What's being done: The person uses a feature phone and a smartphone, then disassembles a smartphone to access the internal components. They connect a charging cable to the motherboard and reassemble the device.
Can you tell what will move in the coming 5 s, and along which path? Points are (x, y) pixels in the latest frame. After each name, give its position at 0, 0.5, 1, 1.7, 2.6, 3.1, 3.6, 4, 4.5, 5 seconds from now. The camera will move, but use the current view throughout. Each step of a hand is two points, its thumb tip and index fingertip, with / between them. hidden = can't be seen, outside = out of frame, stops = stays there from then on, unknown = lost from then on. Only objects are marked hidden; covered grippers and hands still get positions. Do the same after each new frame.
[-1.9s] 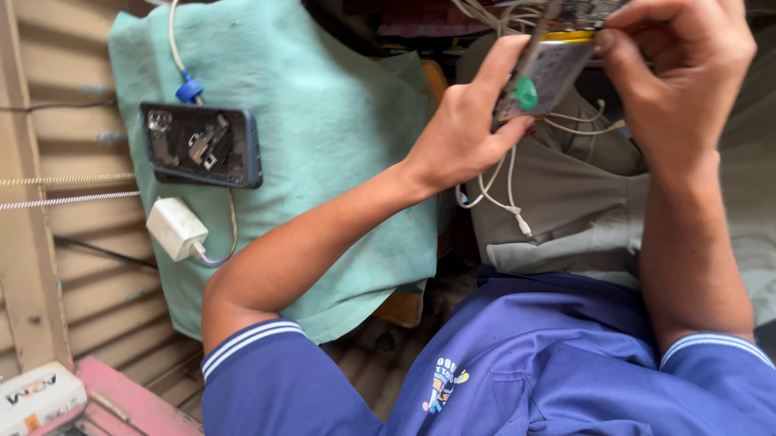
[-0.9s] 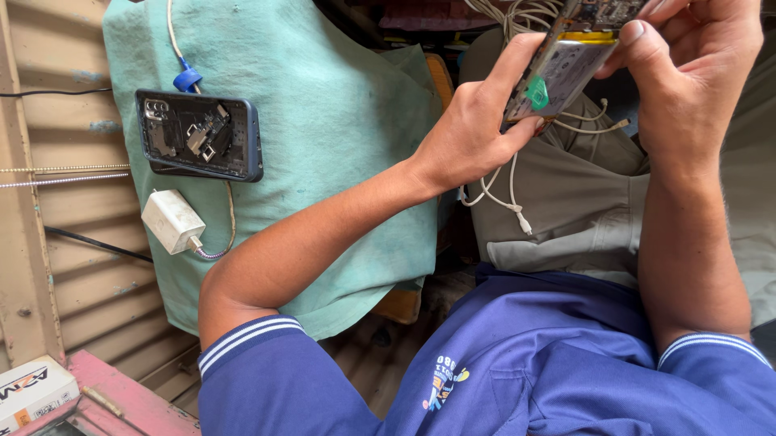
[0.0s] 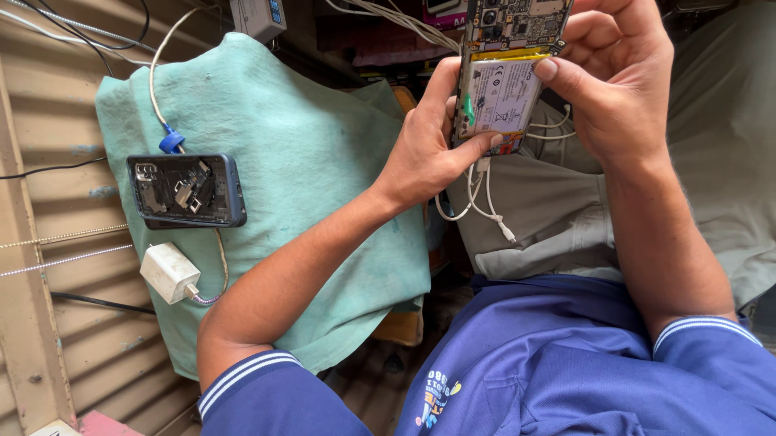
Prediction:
opened smartphone with exposed battery: (509, 68) (502, 72) (499, 72) (510, 77) (469, 128) (468, 129) (466, 119) (469, 120) stops
white multi-head charging cable: (478, 194) (474, 195) (473, 195) (470, 197) (464, 209) (467, 212) (476, 210) (478, 212) (474, 211) (473, 208)
left hand: (499, 137)/(482, 72) (487, 108)/(489, 73) (487, 106)/(489, 72) (493, 112)/(492, 84) (470, 102)/(464, 72) (470, 98)/(464, 67) (462, 87)/(457, 49) (464, 89)/(463, 56) (466, 95)/(466, 58) (473, 109)/(468, 57)
right hand: (544, 63)/(580, 9) (535, 75)/(571, 18) (532, 72)/(567, 18) (548, 59)/(563, 14) (484, 107)/(489, 77) (488, 103)/(496, 69) (515, 110)/(499, 40) (504, 113)/(496, 37) (500, 113)/(501, 39) (494, 109)/(498, 44)

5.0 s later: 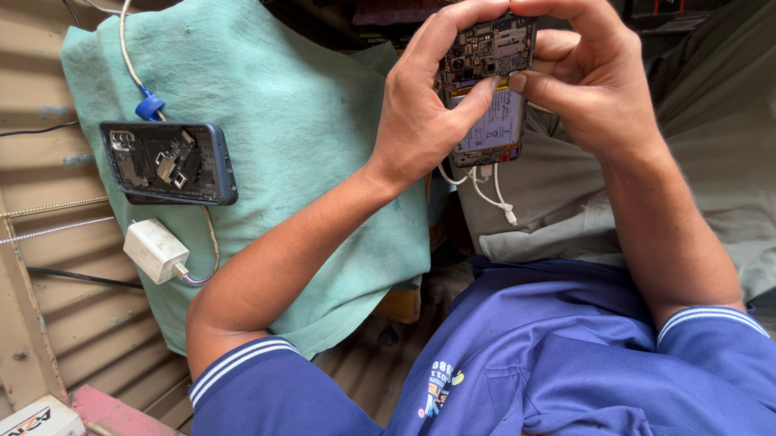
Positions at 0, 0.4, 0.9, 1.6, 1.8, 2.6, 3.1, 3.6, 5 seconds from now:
opened smartphone with exposed battery: (489, 87) (489, 88) (486, 89) (490, 89) (491, 90) (494, 91) (495, 91) (515, 56) (465, 53)
white multi-head charging cable: (483, 189) (483, 189) (482, 190) (481, 190) (481, 191) (482, 191) (483, 191) (479, 202) (462, 182)
left hand: (490, 79)/(491, 17) (488, 81)/(489, 17) (498, 78)/(486, 24) (493, 79)/(492, 19) (492, 81)/(493, 20) (493, 81)/(496, 19) (496, 81)/(495, 19) (537, 124)/(501, 29) (419, 13)/outside
right hand: (514, 80)/(525, 2) (513, 79)/(522, 1) (506, 82)/(515, 4) (512, 78)/(523, 6) (514, 77)/(525, 4) (538, 73)/(532, 9) (524, 75)/(532, 3) (538, 42)/outside (607, 14)/outside

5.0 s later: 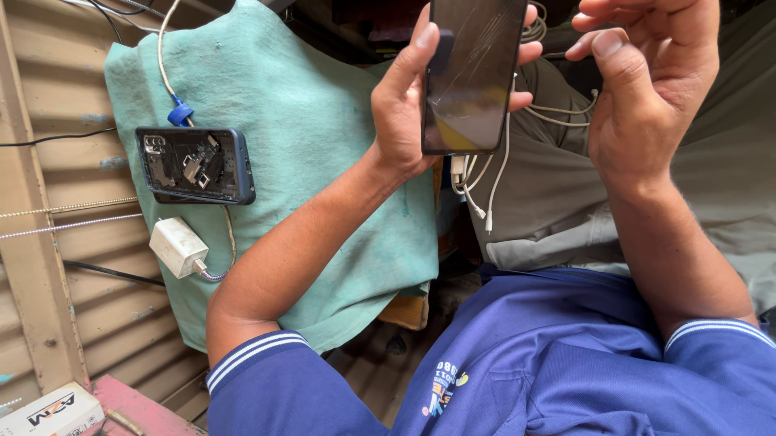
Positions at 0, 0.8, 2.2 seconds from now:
opened smartphone with exposed battery: (470, 67) (480, 71) (500, 41)
white multi-head charging cable: (467, 188) (468, 190) (486, 168)
left hand: (426, 30)/outside (424, 26)/outside (483, 57)/(467, 16)
right hand: (606, 30)/(628, 10) (597, 33)/(613, 18) (495, 97)/(524, 11)

